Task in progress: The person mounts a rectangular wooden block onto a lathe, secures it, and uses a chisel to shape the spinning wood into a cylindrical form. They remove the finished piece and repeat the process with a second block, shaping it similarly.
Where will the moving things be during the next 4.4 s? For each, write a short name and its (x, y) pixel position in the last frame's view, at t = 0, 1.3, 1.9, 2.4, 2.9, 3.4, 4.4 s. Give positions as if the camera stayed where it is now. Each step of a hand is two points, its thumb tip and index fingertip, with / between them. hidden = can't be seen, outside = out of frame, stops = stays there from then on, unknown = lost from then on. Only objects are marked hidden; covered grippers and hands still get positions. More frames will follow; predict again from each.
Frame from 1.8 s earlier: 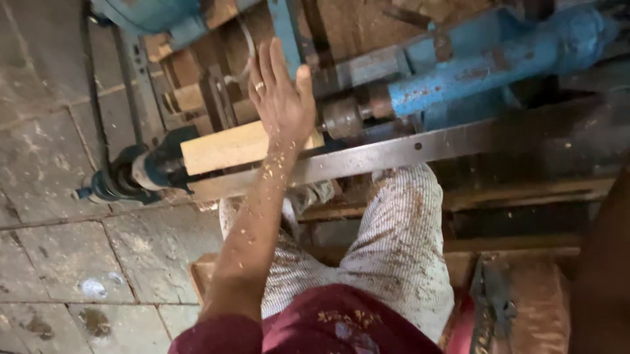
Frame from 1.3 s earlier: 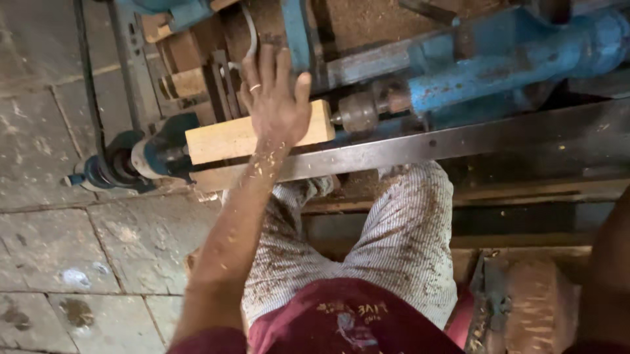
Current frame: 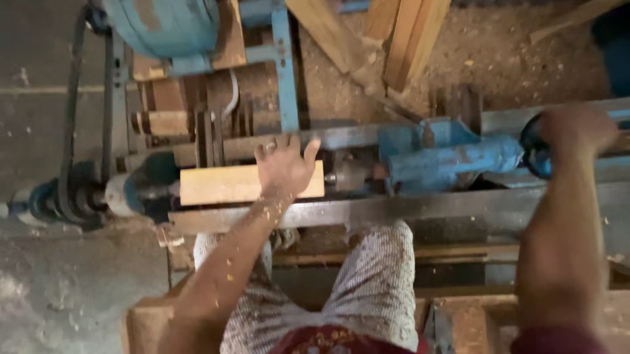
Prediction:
rectangular wooden block: (252, 183) (257, 188) (258, 198) (262, 183) (268, 193) (259, 191) (271, 176)
blue tailstock handwheel: (556, 146) (552, 141) (583, 194) (601, 171) (584, 163) (591, 166) (591, 166)
left hand: (317, 142)/(296, 135) (331, 147)/(311, 140) (339, 157)/(324, 141) (341, 150)/(321, 149) (339, 146)/(323, 151) (313, 146)/(293, 149) (327, 133)/(312, 136)
right hand: (554, 122)/(563, 122) (553, 96)/(569, 108) (584, 123)/(598, 136) (594, 143)/(610, 143) (619, 121)/(623, 132) outside outside

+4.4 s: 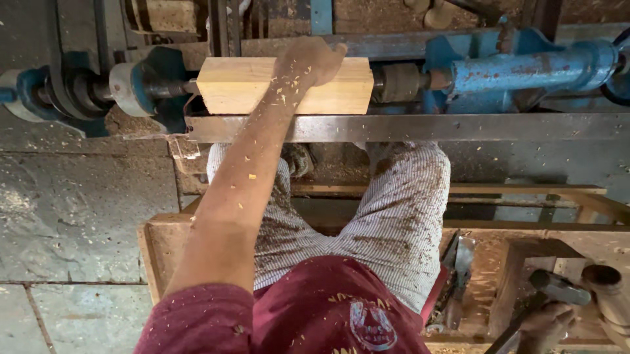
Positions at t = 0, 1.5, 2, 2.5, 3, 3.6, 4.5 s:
metal hammer: (539, 307) (529, 305) (532, 307) (531, 312) (531, 305) (463, 197) (406, 118)
left hand: (343, 46)/(321, 55) (323, 89)/(303, 67) (313, 44)/(294, 54) (313, 81)/(289, 64) (302, 39)/(272, 61) (293, 56)/(271, 67) (288, 56)/(271, 69)
right hand: (551, 293)/(574, 297) (529, 286)/(549, 288) (548, 286)/(557, 294) (540, 286)/(552, 294) (529, 281)/(537, 292) (445, 190)/(450, 191) (383, 118)/(404, 98)

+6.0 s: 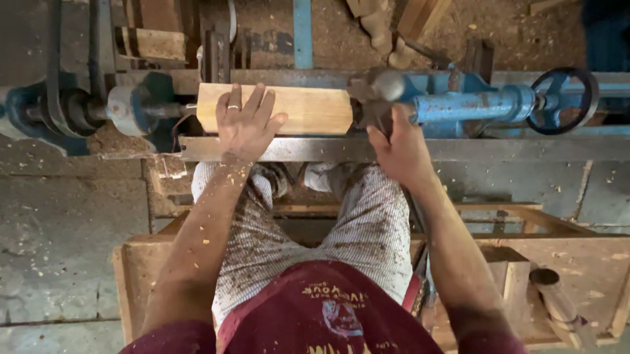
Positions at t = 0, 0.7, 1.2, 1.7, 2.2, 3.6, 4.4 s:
rectangular wooden block: (275, 109) (263, 119) (278, 86) (255, 123) (261, 105) (284, 116) (296, 100)
metal hammer: (392, 123) (431, 216) (474, 309) hidden hidden hidden (527, 296)
blue tailstock handwheel: (562, 100) (562, 100) (561, 100) (560, 99) (529, 95) (528, 86) (548, 80)
left hand: (286, 116)/(269, 94) (301, 113)/(292, 92) (327, 97)/(318, 83) (329, 112)/(310, 104) (340, 109)/(322, 92) (370, 104)/(347, 99) (379, 92)/(355, 85)
right hand: (374, 132)/(390, 117) (405, 198)/(422, 189) (451, 291)/(465, 286) (551, 88)/(573, 82) (534, 77)/(538, 91) (539, 68)/(545, 74) (550, 32)/(561, 24)

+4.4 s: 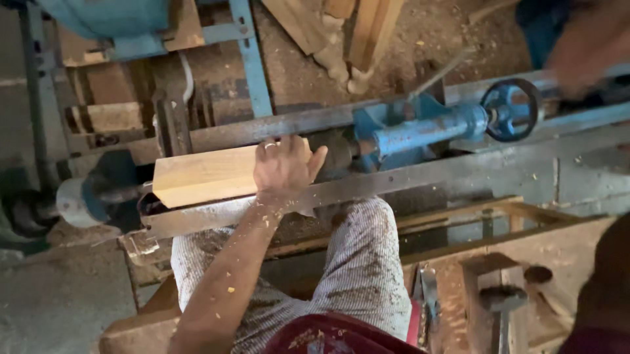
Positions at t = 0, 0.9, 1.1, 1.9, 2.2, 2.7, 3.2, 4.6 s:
rectangular wooden block: (232, 173) (218, 189) (219, 185) (207, 189) (207, 215) (230, 140) (197, 163) (197, 163)
flat red tool: (413, 323) (413, 323) (413, 323) (413, 323) (413, 323) (413, 323) outside outside
left hand: (321, 148)/(295, 144) (314, 158)/(287, 158) (314, 164)/(286, 153) (290, 169)/(270, 160) (194, 161)/(189, 180) (229, 150)/(222, 134) (52, 237)/(93, 236) (29, 245)/(65, 235)
right hand: (485, 71)/(497, 57) (380, 84)/(392, 66) (254, 49)/(277, 31) (277, 12)/outside (325, 50)/(344, 47) (435, 266)/(438, 259) (396, 318)/(400, 312) (367, 323)/(371, 321)

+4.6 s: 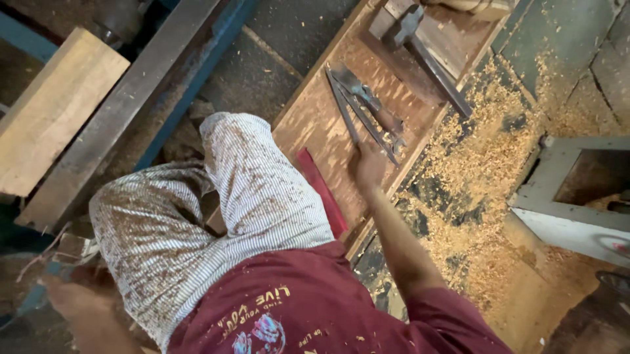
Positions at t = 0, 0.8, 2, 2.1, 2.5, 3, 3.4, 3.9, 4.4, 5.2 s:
rectangular wooden block: (57, 110) (94, 78) (26, 95) stops
long steel chisel: (346, 118) (373, 151) (195, 148) (192, 148) (185, 145) (185, 142) (181, 139) (172, 155) (165, 157) (162, 160)
left hand: (31, 277)/(65, 263) (17, 65)/(14, 88) (151, 136)/(156, 109) (149, 137)/(153, 109) (144, 137)/(143, 104) (142, 134)/(138, 100) (139, 133)/(132, 99) (127, 147)/(118, 118) (121, 140)/(121, 112) (138, 142)/(139, 118)
right hand: (356, 149)/(358, 144) (367, 173)/(370, 181) (213, 167)/(218, 176) (212, 168)/(205, 158) (207, 167)/(195, 146) (206, 164)/(197, 142) (205, 163)/(194, 139) (199, 176)/(189, 151) (186, 183)/(174, 156) (178, 188)/(166, 160)

